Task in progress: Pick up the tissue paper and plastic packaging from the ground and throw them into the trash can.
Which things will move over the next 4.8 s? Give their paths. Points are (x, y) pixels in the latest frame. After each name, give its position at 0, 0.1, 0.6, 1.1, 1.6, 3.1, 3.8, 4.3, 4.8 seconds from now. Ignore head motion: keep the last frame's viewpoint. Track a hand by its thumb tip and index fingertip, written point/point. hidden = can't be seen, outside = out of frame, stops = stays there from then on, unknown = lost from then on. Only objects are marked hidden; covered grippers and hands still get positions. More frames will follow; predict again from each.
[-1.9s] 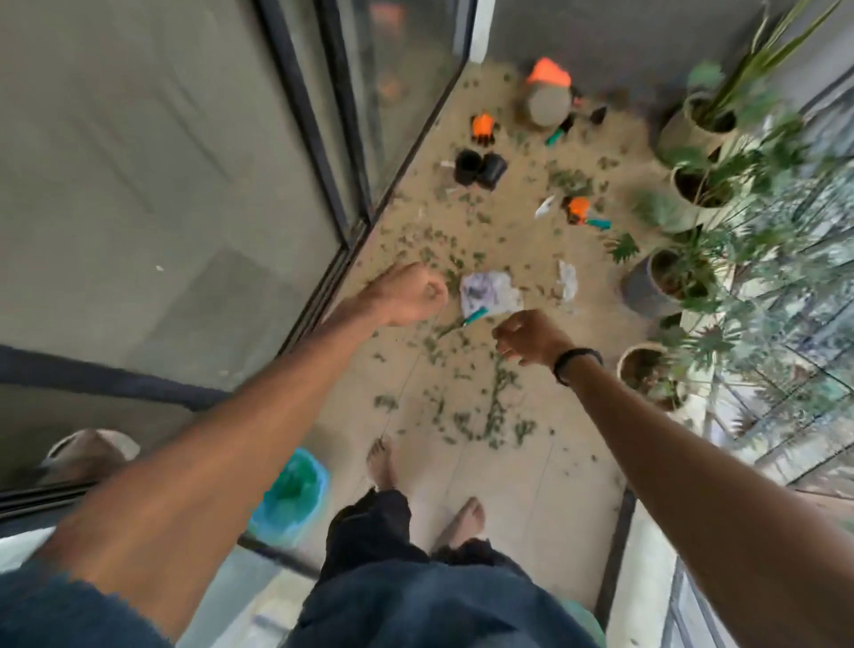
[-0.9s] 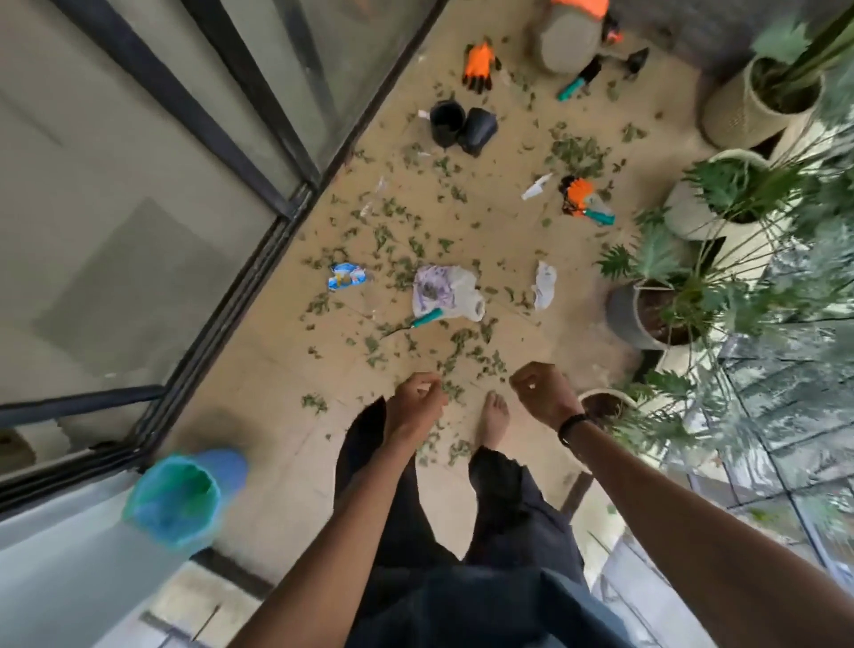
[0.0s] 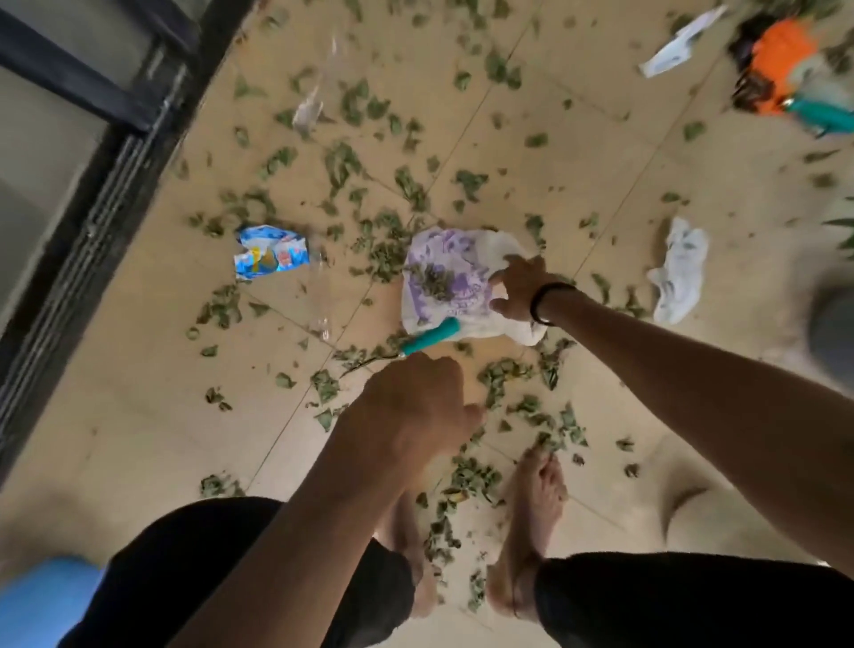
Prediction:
white and purple plastic bag: (464, 283) (466, 279) (485, 191) (526, 143) (558, 190) (443, 196) (456, 215) stops
blue printed wrapper: (271, 251) (271, 251) (271, 251) (271, 251) (271, 251) (271, 251) (271, 251) (254, 253) (305, 250)
left hand: (481, 404)/(447, 381) (479, 345)/(454, 325) (450, 225)/(468, 141) (516, 144)/(548, 114) (520, 198)/(524, 183) (483, 198)/(472, 175) (343, 275)/(331, 260) (310, 265)/(294, 255) (291, 246)/(283, 237)
right hand: (487, 303)/(490, 285) (489, 274)/(499, 259) (505, 214)/(489, 229) (521, 175)/(545, 105) (636, 176)/(608, 191) (429, 163)/(421, 180) (472, 202)/(454, 189) (475, 198)/(459, 182) (468, 195)/(457, 165)

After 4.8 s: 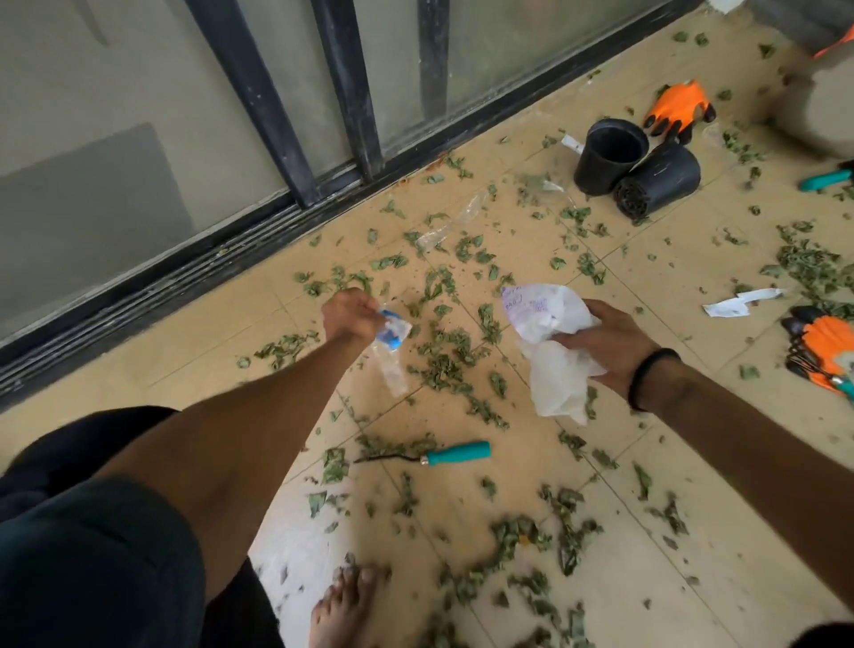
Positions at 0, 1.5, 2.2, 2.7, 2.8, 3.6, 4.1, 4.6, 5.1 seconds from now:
white and purple plastic bag: (552, 341) hidden outside outside outside outside outside hidden hidden
blue printed wrapper: (391, 329) hidden hidden outside outside outside outside hidden hidden

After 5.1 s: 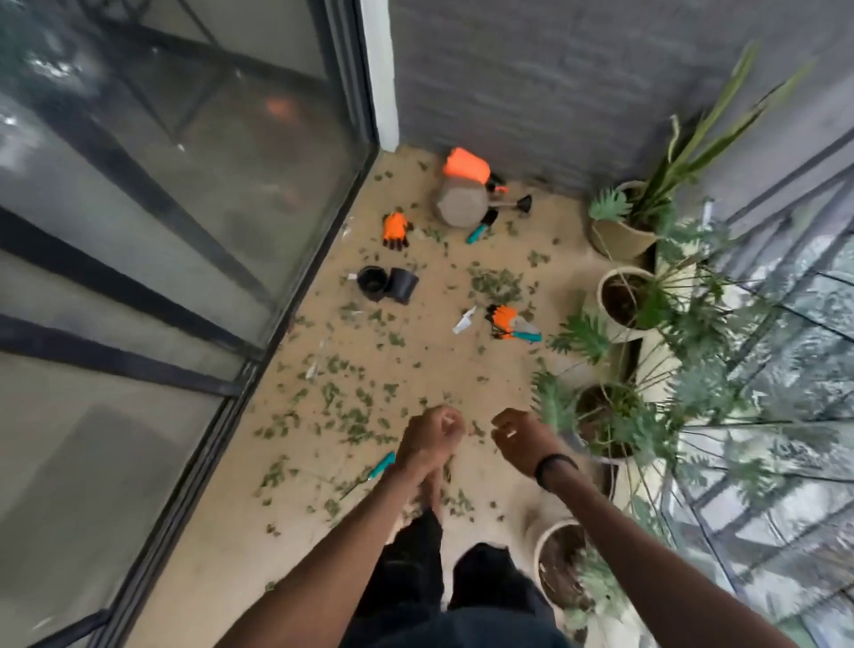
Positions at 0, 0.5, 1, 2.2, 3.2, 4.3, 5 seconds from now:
white paper packaging strip: (464, 321) (464, 321) (464, 321) (371, 241) (320, 274) (318, 291) hidden
narrow clear plastic strip: hidden hidden (418, 235) (418, 235) (329, 279) (298, 276) (280, 293)
left hand: (464, 426)/(465, 424) (468, 279)/(469, 284) (454, 312)/(452, 315) (373, 247)/(364, 234) (317, 276)/(322, 272) (312, 274)/(321, 283) (298, 300)/(294, 309)
right hand: (497, 433)/(493, 428) (496, 286)/(494, 288) (480, 315)/(474, 314) (432, 256)/(431, 247) (334, 277)/(335, 277) (326, 280)/(325, 275) (350, 316)/(347, 312)

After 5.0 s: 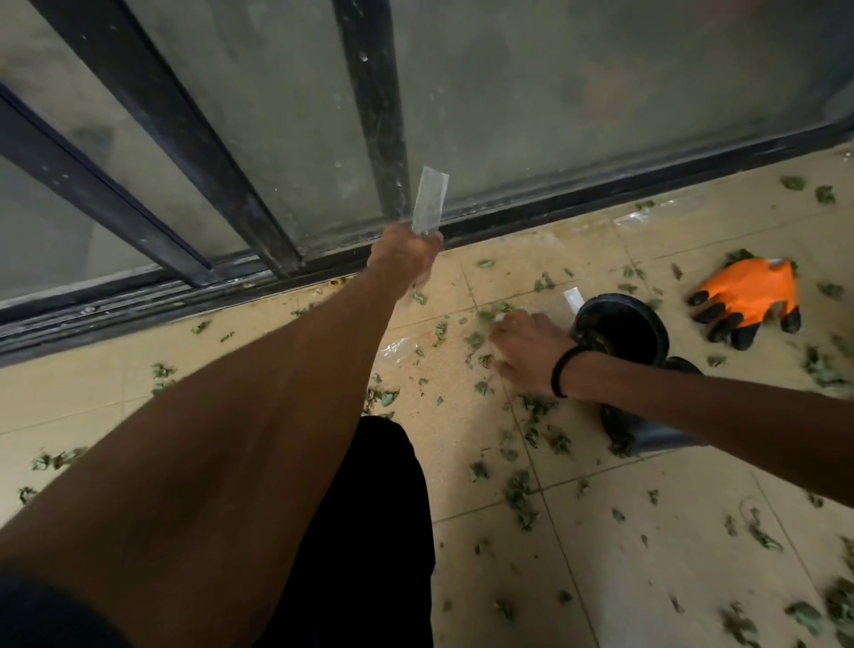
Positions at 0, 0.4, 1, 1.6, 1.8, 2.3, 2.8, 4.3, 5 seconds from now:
white paper packaging strip: hidden hidden (498, 262) (460, 284) (458, 271) (466, 269) (523, 273) hidden hidden
narrow clear plastic strip: (430, 200) (456, 196) (504, 187) (459, 206) (481, 199) (501, 204) (562, 192) hidden hidden
wide clear plastic sleeve: (558, 306) (538, 247) (521, 216) (464, 254) (458, 233) (474, 236) (548, 199) hidden hidden
left hand: (439, 232)/(417, 244) (484, 189)/(445, 221) (496, 168)/(520, 222) (457, 219)/(484, 256) (402, 243)/(394, 269) (358, 372)/(348, 359) (378, 381)/(376, 381) unknown
right hand: (496, 361)/(497, 345) (545, 165)/(552, 197) (493, 240)/(509, 227) (454, 268)/(461, 265) (467, 254)/(481, 244) (495, 248)/(493, 243) (561, 243)/(558, 232) unknown

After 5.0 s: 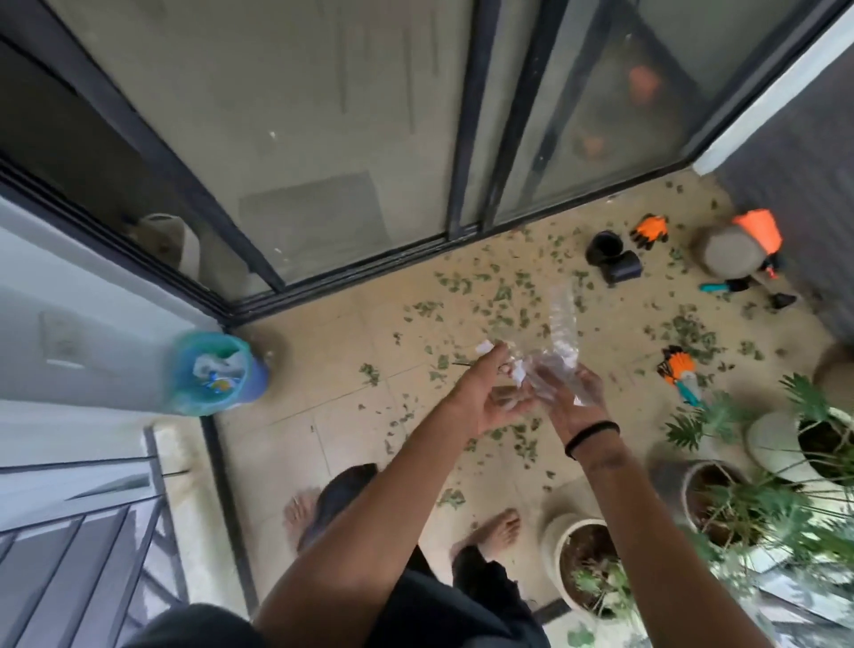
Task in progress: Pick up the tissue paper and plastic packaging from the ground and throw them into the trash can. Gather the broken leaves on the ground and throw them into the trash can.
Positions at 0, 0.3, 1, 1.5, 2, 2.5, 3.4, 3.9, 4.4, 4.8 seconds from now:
wide clear plastic sleeve: (550, 366) (297, 363) (225, 343) (235, 361) (239, 368) (239, 368) hidden hidden hidden hidden
long clear plastic wrapper: (520, 369) (149, 351) hidden hidden hidden hidden hidden hidden hidden hidden
left hand: (512, 344)/(519, 368) (275, 326)/(308, 364) (185, 370)/(179, 363) (195, 396)/(200, 385) (214, 386)/(218, 383) (301, 472)/(307, 471) (475, 531)/(479, 531) (461, 543)/(464, 547) (460, 535)/(466, 540) (459, 531)/(465, 536)
right hand: (553, 372)/(546, 364) (287, 370)/(289, 367) (215, 363)/(210, 358) (234, 381)/(232, 368) (251, 393)/(256, 375) (355, 509)/(362, 494) (478, 601)/(490, 599) (467, 598)/(481, 590) (456, 568)/(475, 569) (520, 604)/(535, 603)

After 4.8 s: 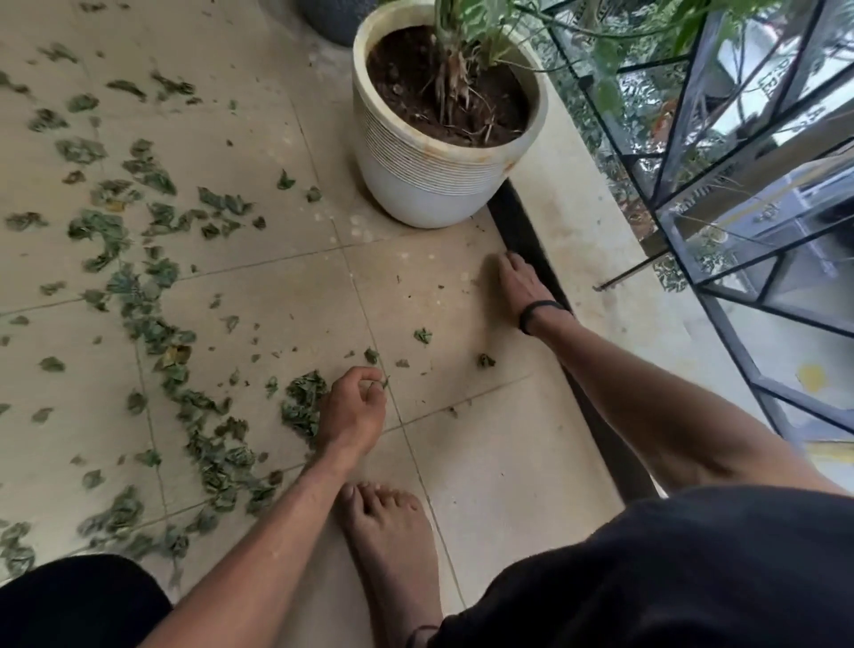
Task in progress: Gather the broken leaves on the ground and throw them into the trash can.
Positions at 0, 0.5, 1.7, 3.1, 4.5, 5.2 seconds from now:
bunch of broken green leaves: (304, 405) (304, 405) (304, 405) (215, 430) (136, 466) (126, 463)
left hand: (375, 389)/(385, 374) (358, 388)/(367, 377) (215, 431)/(205, 449) (162, 402)/(239, 402) (91, 458)/(117, 441) (61, 458)/(99, 426)
right hand: (506, 281)/(502, 255) (430, 388)/(423, 352) (338, 454)/(357, 362) (203, 442)/(186, 430) (224, 431)/(183, 406) (74, 485)/(47, 486)

